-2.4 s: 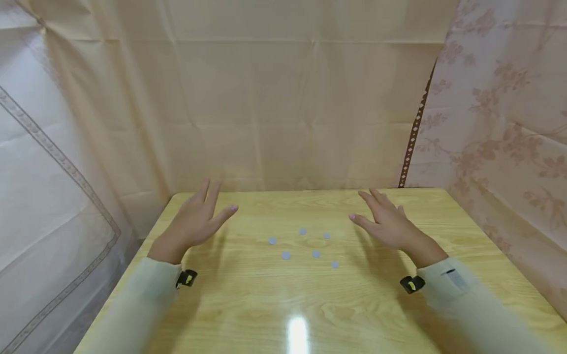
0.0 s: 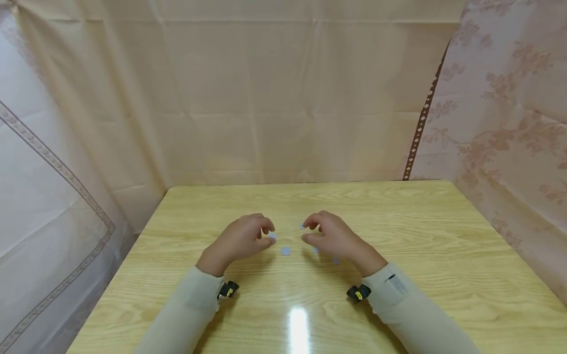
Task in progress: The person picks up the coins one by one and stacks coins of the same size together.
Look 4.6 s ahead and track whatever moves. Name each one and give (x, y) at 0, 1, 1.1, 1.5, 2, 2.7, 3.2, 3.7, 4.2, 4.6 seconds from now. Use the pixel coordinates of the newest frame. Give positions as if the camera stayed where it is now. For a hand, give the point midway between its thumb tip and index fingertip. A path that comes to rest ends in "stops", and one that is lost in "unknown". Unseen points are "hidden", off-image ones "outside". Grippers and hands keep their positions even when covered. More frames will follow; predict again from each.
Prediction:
left hand: (275, 237) (280, 253) (280, 253) (283, 253) (283, 257) (286, 258) (286, 259) (287, 258) (285, 254) (284, 254)
right hand: (303, 232) (295, 246) (294, 247) (294, 251) (294, 254) (292, 257) (292, 260) (292, 258) (293, 253) (290, 251)

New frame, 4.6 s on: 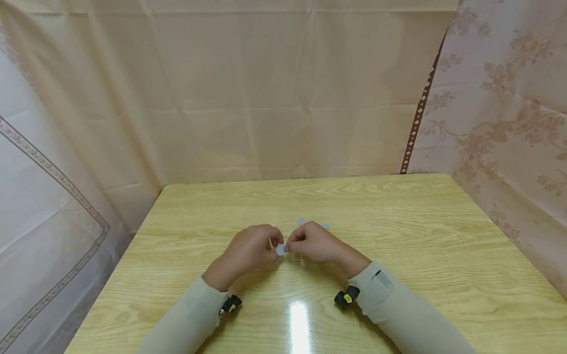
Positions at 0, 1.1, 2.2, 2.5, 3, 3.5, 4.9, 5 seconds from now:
silver coin: (281, 250) (274, 270) (272, 280) stops
left hand: (281, 251) (279, 273) (272, 284) stops
right hand: (287, 249) (282, 267) (280, 282) (280, 282) (280, 282) (280, 282) (274, 282) (275, 282)

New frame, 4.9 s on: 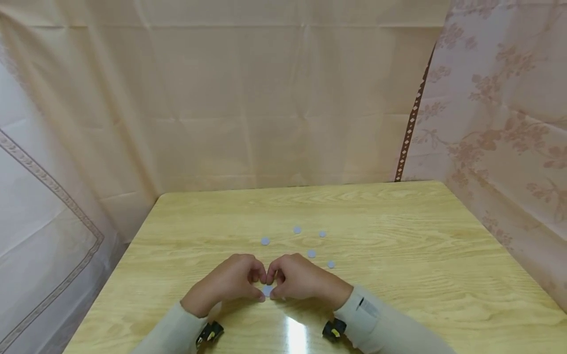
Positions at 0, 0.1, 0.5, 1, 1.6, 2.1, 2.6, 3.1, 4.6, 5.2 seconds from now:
left hand: (265, 292) (265, 292) (264, 291) (261, 283) (261, 250) (262, 242) (266, 239) (268, 241) (269, 250) (265, 253)

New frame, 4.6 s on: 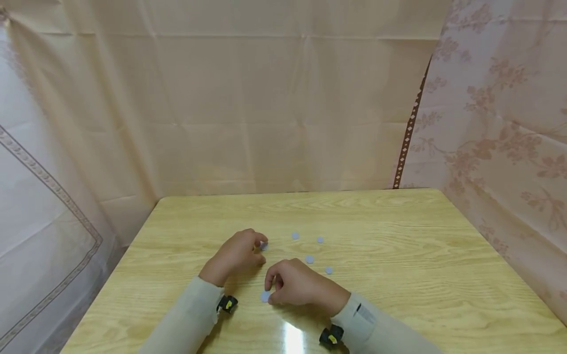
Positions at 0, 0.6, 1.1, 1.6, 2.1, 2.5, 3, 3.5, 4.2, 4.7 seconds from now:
silver coin: (263, 246) (262, 253) (262, 257) (261, 253) (260, 247) (258, 247) (255, 253) (259, 267) (263, 285) (264, 287)
left hand: (267, 252) (263, 255) (261, 258) (259, 256) (259, 250) (259, 250) (255, 256) (258, 268) (262, 283) (263, 286)

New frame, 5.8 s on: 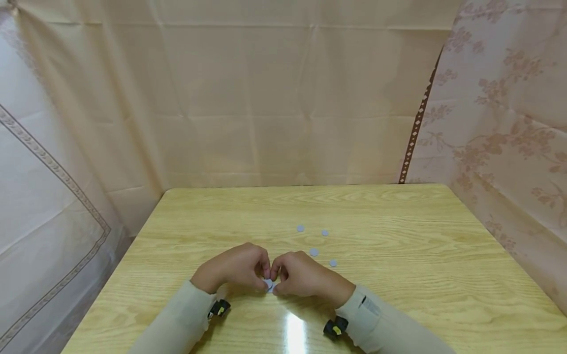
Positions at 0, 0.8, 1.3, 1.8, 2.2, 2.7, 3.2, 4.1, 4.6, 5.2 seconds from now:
silver coin: (268, 283) (270, 285) (271, 284) (272, 284) (272, 283) (268, 278) (259, 270) stops
left hand: (267, 281) (270, 283) (270, 283) (273, 285) (271, 285) (266, 279) (257, 270) stops
right hand: (274, 287) (275, 286) (276, 287) (278, 286) (278, 285) (279, 285) (279, 285) (283, 272) (290, 253) (305, 243)

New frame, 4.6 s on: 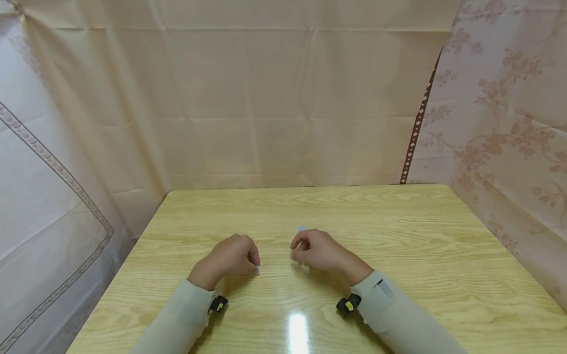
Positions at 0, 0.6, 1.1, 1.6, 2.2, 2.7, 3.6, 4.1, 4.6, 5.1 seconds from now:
silver coin: (315, 253) (315, 253) (315, 252) (315, 252) (315, 249) (311, 253) (304, 260) stops
right hand: (292, 253) (306, 244) (315, 249) (316, 251) (316, 251) (308, 254) (304, 265) stops

